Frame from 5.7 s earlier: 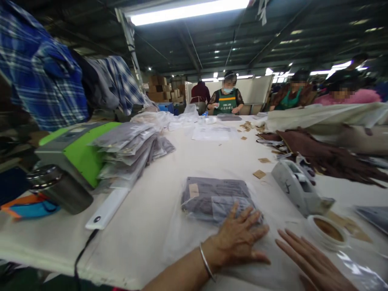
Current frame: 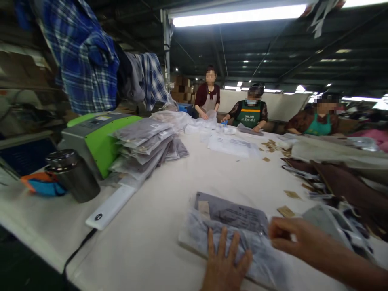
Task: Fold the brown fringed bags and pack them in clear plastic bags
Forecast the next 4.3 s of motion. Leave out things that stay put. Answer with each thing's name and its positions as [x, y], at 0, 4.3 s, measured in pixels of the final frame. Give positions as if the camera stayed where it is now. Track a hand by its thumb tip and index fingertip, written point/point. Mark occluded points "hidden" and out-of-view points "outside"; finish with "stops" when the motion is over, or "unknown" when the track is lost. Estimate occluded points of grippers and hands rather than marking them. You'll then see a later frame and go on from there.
pile of plastic-wrapped bags: [145, 147] [196, 138]
left hand: [254, 288]/[251, 251] [184, 138]/[177, 135]
right hand: [276, 247]/[281, 250] [247, 213]/[242, 200]

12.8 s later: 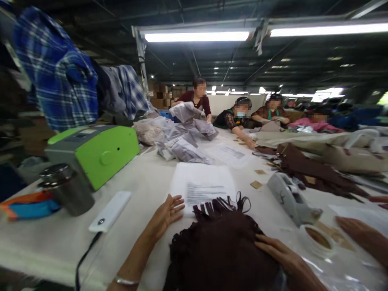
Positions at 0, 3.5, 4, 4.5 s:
brown fringed bag: [219, 251] hidden hidden [224, 272]

